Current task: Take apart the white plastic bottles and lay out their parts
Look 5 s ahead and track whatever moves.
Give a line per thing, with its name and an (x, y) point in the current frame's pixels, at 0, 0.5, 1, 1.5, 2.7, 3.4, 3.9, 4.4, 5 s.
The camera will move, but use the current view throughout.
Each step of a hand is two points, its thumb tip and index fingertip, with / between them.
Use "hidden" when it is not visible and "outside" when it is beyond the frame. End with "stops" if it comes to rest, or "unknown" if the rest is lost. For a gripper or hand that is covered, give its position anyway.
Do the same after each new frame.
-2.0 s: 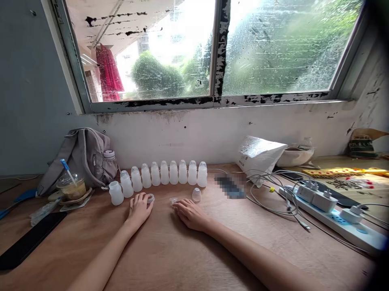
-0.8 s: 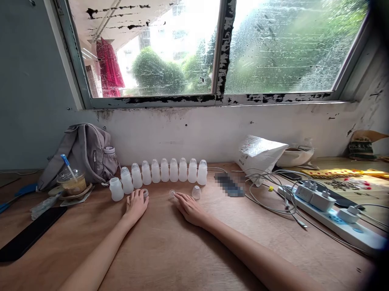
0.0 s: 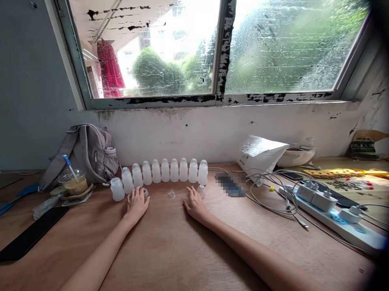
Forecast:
white plastic bottle: (128, 181) (129, 180) (134, 184) (172, 208) (166, 204) (167, 204) (169, 208) stops
white screw ring: (145, 192) (153, 192) stops
clear dome cap: hidden hidden hidden hidden (179, 193) (194, 191) stops
left hand: (148, 196)/(145, 189) (130, 180)/(124, 168) (141, 186)/(141, 178) (176, 212)/(177, 195) (173, 208)/(168, 193) (173, 209)/(168, 197) (175, 211)/(169, 200) (172, 210)/(169, 204) (168, 211)/(167, 204)
right hand: (185, 201)/(187, 188) (185, 203)/(183, 189) (185, 202)/(182, 190) (179, 211)/(177, 197) (183, 199)/(183, 189) (193, 192)/(191, 184) (176, 203)/(175, 199) (172, 207)/(173, 207) (177, 200)/(181, 211)

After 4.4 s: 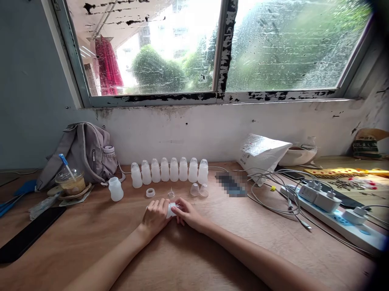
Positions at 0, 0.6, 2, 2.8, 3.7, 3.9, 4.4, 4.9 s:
white plastic bottle: (169, 211) (169, 209) (160, 215) (157, 213) (135, 183) (128, 181) (126, 183) (126, 184)
clear bottle nipple: hidden hidden (174, 212) (173, 208) (177, 202) (177, 203) (176, 208) (176, 212)
left hand: (172, 211)/(168, 205) (167, 212)/(167, 205) (165, 226)/(163, 217) (164, 222)/(164, 215) (141, 186)/(133, 175) (134, 183)/(129, 175) (131, 184)/(126, 176) (130, 183)/(123, 173)
right hand: (172, 207)/(173, 208) (177, 201)/(181, 212) (177, 209)/(179, 216) (177, 211)/(175, 208) (180, 199)/(180, 204) (179, 200)/(179, 205) (178, 202)/(178, 208) (177, 203)/(177, 207)

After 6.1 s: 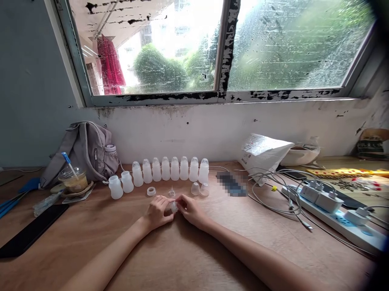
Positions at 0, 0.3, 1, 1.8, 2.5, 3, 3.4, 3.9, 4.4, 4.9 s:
white plastic bottle: (137, 175) (137, 175) (137, 175) (137, 175) (139, 175) (177, 171) (173, 182) (175, 184) (196, 175) (209, 165)
white screw ring: (173, 208) (161, 200) (151, 191) stops
clear bottle nipple: (176, 205) (181, 201) (179, 195) (176, 192) stops
clear dome cap: hidden hidden hidden hidden hidden (164, 160) (167, 175) (164, 182) (157, 170) (187, 183)
white screw ring: hidden hidden hidden hidden hidden hidden hidden hidden (185, 167) (202, 156)
clear bottle nipple: hidden hidden hidden hidden hidden hidden hidden hidden (182, 161) (200, 149)
left hand: (173, 213)/(176, 201) (161, 203)/(163, 196) (151, 194)/(152, 186) (152, 196)/(150, 193) (140, 164)/(136, 162) (166, 158)/(165, 155) (169, 164)/(166, 167) (163, 165)/(164, 173) (158, 164)/(158, 164) (192, 186)/(191, 179)
right hand: (178, 204)/(176, 205) (181, 204)/(177, 199) (182, 195)/(178, 189) (179, 200)/(175, 201) (179, 199)/(174, 200) (181, 177)/(178, 170) (172, 197)/(170, 187) (175, 197)/(175, 188) (188, 178)/(187, 178) (200, 165)/(200, 167)

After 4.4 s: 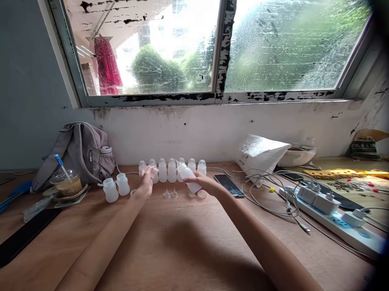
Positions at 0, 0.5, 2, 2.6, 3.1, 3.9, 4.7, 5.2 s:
white plastic bottle: (190, 179) (202, 168) (181, 180) (178, 178) (176, 177) (173, 178) (171, 185) (150, 174)
clear dome cap: (153, 172) (184, 185) (186, 192) stops
white screw ring: (182, 169) (199, 157) (180, 169) (184, 176) (182, 176) (180, 177) (183, 172) (185, 173)
clear bottle nipple: (179, 163) (197, 151) (180, 161) hidden hidden (186, 176) (189, 169) (190, 170)
left hand: (154, 166)/(154, 166) (189, 188)/(188, 181) (184, 170)/(181, 173) (188, 181)/(183, 178) (186, 183)/(181, 177) (182, 186)/(177, 181) (182, 174)/(184, 176) (156, 166)/(154, 165)
right hand: (185, 181)/(183, 180) (196, 167)/(197, 169) (181, 181)/(181, 181) (183, 176)/(183, 177) (182, 177)/(182, 173) (187, 172)/(189, 175) (192, 165)/(192, 167) (191, 167)/(191, 169)

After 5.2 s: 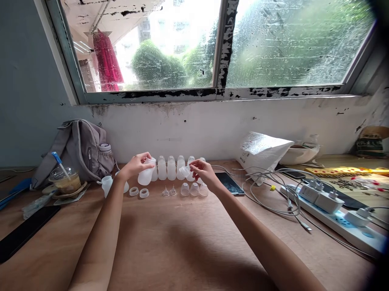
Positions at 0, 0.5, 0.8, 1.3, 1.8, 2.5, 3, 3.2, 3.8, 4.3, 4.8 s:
white plastic bottle: (146, 172) (132, 172) (130, 176) stops
white screw ring: (184, 171) (181, 178) (180, 181) (179, 182) (178, 181) (163, 170) (165, 175) (164, 178) (151, 187) (153, 193) (153, 193)
clear bottle nipple: (189, 168) (185, 175) (183, 178) (183, 179) (181, 179) (167, 170) (168, 175) (170, 178) (177, 183) (178, 188) (178, 190)
left hand: (154, 164)/(152, 163) (136, 165)/(134, 164) (135, 170)/(133, 170) (133, 172)/(131, 172) (138, 161)/(136, 159) (167, 174)/(166, 167) (169, 182)/(168, 176) (166, 184)/(167, 176) (151, 191)/(150, 185) (152, 198)/(153, 187) (143, 200)/(146, 190)
right hand: (190, 165)/(190, 167) (184, 172)/(185, 173) (183, 175)/(184, 176) (182, 176)/(183, 177) (182, 177)/(183, 178) (167, 172)/(168, 170) (171, 179)/(168, 175) (170, 182)/(167, 177) (180, 183)/(176, 180) (181, 190)/(177, 187) (183, 191)/(177, 189)

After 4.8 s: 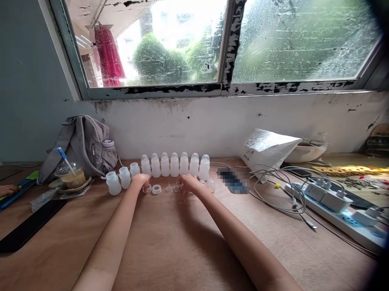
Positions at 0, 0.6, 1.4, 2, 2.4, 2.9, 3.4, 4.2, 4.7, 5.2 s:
white plastic bottle: (146, 165) (146, 165) (146, 165) (146, 165) (146, 165) (146, 165) (147, 167) (168, 164) (177, 166) (181, 168)
left hand: (146, 196)/(150, 186) (158, 194)/(157, 185) (167, 189)/(167, 185) (168, 189)/(168, 185) (168, 190)/(167, 185) (169, 169)/(166, 163) (149, 165)/(142, 159) (174, 162)/(171, 151) (184, 169)/(182, 159) (188, 173)/(186, 167)
right hand: (186, 187)/(180, 185) (187, 187)/(181, 185) (184, 189)/(180, 186) (182, 189)/(180, 186) (181, 189)/(180, 186) (183, 184)/(180, 181) (182, 179)/(181, 177) (176, 154)/(178, 151) (181, 152)/(183, 160) (189, 155)/(193, 164)

